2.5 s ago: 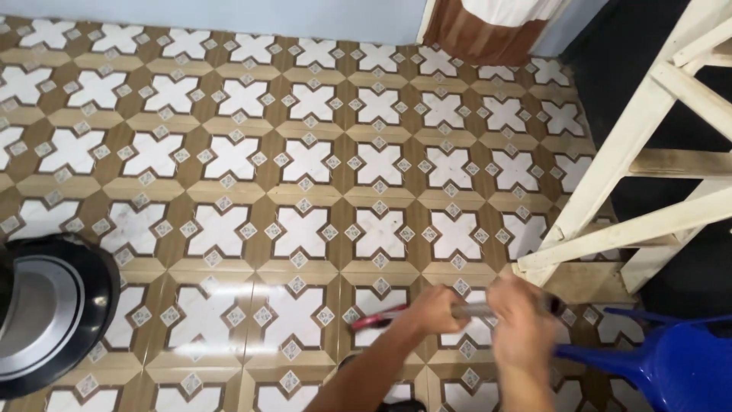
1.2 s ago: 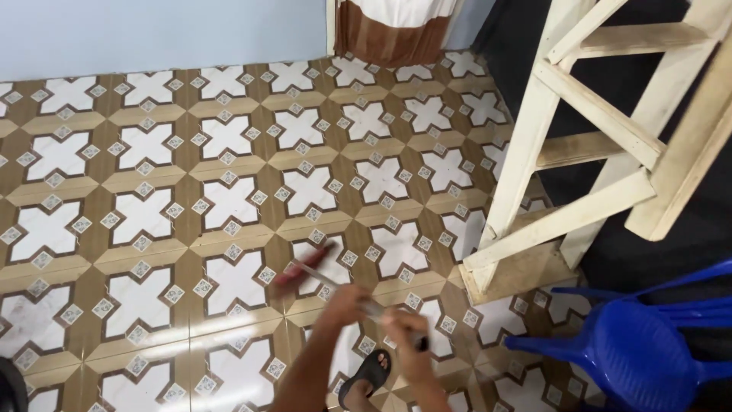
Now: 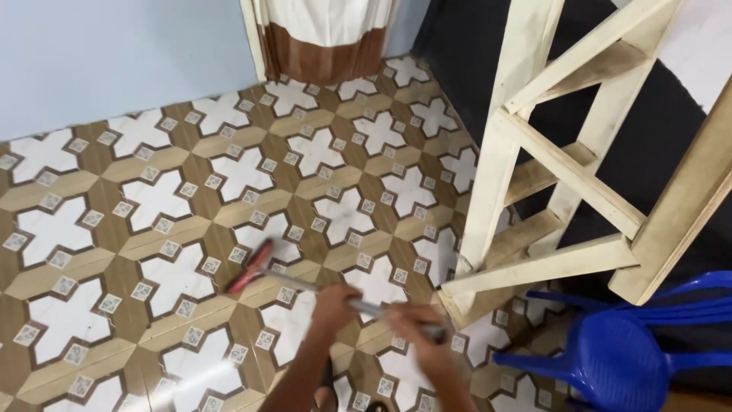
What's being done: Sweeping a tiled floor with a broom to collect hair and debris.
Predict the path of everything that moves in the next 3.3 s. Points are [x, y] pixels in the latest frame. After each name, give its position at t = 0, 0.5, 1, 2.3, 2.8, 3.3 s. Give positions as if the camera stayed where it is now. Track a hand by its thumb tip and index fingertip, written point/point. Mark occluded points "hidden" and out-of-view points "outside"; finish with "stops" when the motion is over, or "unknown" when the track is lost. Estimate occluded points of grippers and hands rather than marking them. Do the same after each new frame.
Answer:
red broom with metal handle: [324, 293] [400, 278] [334, 263] [441, 223] [318, 208] [437, 227]
left hand: [355, 310]/[360, 301] [419, 278]/[421, 278] [386, 285]/[383, 277] [457, 247]/[457, 246] [355, 234]/[359, 230] [460, 240]/[458, 238]
right hand: [399, 320]/[396, 322] [407, 272]/[403, 274] [439, 266]/[422, 272] [440, 218]/[442, 219] [393, 186]/[398, 211] unknown

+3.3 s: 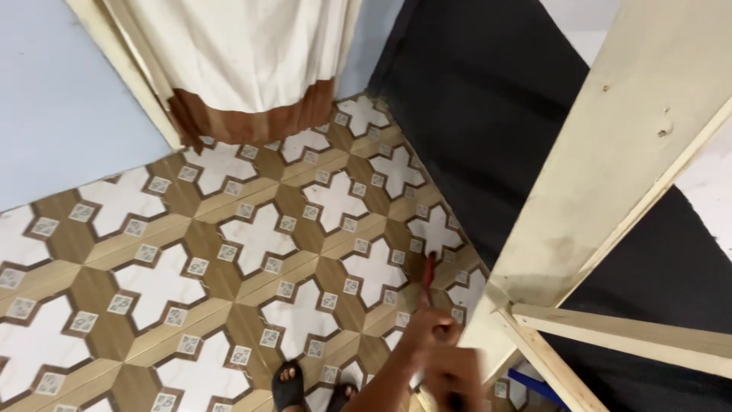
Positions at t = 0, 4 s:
red broom with metal handle: [432, 320] [468, 273]
left hand: [461, 337]/[458, 335] [471, 290]/[475, 285]

